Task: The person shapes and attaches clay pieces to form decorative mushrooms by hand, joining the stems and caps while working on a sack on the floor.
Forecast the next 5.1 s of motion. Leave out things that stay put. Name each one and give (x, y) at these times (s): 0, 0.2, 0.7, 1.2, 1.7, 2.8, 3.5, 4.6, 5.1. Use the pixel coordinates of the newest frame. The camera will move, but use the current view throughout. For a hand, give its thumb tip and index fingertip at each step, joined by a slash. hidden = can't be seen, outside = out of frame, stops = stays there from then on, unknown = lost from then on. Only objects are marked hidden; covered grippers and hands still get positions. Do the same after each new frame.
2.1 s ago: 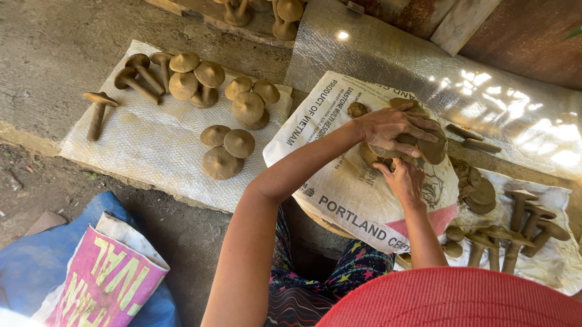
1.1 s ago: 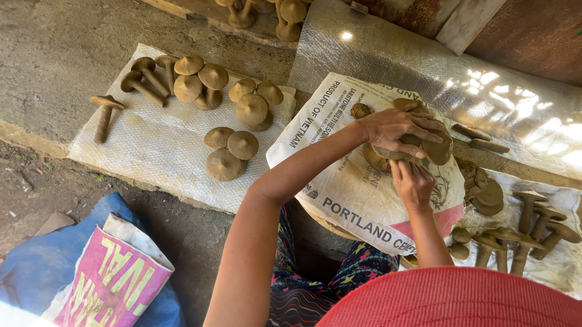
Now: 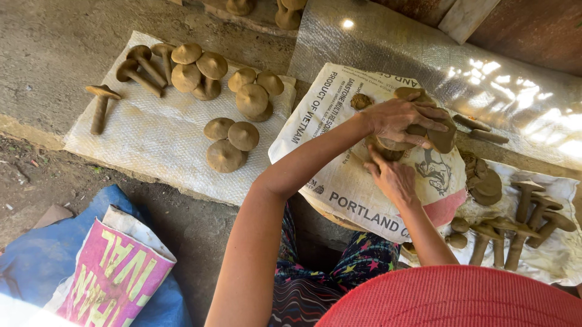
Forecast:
right hand: (366, 166)/(372, 148) (389, 163)/(414, 163) (364, 148)/(412, 147) (375, 155)/(411, 148) (373, 152)/(419, 146) (396, 154)/(400, 149) (393, 152)/(397, 152) (374, 155)/(402, 145) (388, 161)/(401, 148)

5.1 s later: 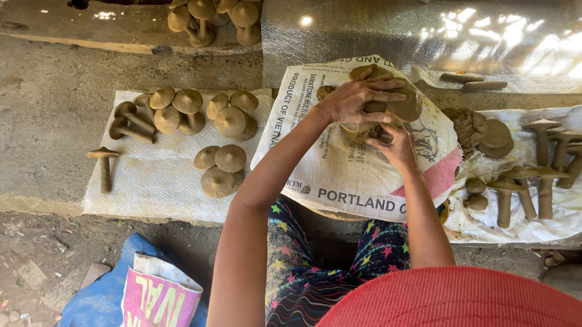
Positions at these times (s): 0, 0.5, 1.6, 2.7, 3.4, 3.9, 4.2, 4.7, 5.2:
clay mushroom cluster with large caps: (378, 103) (377, 111) (374, 102) (375, 102) (371, 103) (371, 103) (367, 107) (357, 96) (360, 91)
left hand: (388, 128)/(405, 100) (390, 132)/(406, 105) (385, 128)/(401, 104) (389, 128)/(405, 102) (386, 130)/(401, 105) (383, 132)/(401, 104) (377, 132)/(395, 104) (303, 119)/(299, 83) (327, 161)/(320, 131)
right hand: (370, 142)/(380, 124) (362, 146)/(379, 124) (372, 132)/(377, 120) (367, 151)/(361, 136) (368, 154)/(361, 133) (372, 160)/(364, 143) (371, 157)/(367, 134) (373, 140)/(378, 134) (357, 140)/(371, 105)

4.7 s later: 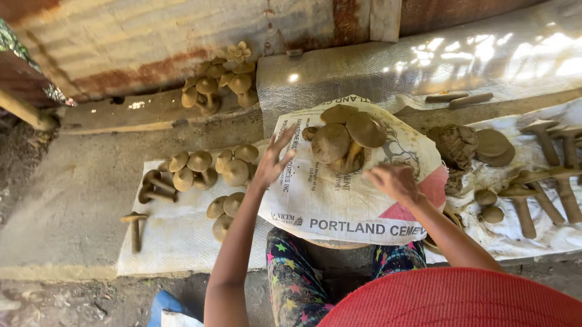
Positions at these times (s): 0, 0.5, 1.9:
clay mushroom cluster with large caps: (348, 136) (351, 132) (358, 151)
white Portland cement sack: (352, 173) (347, 171) (350, 185)
left hand: (295, 153)/(294, 124) (320, 192)/(315, 167) (378, 193)/(388, 167)
right hand: (365, 175)/(370, 170) (351, 176)/(364, 145) (344, 181)/(359, 160)

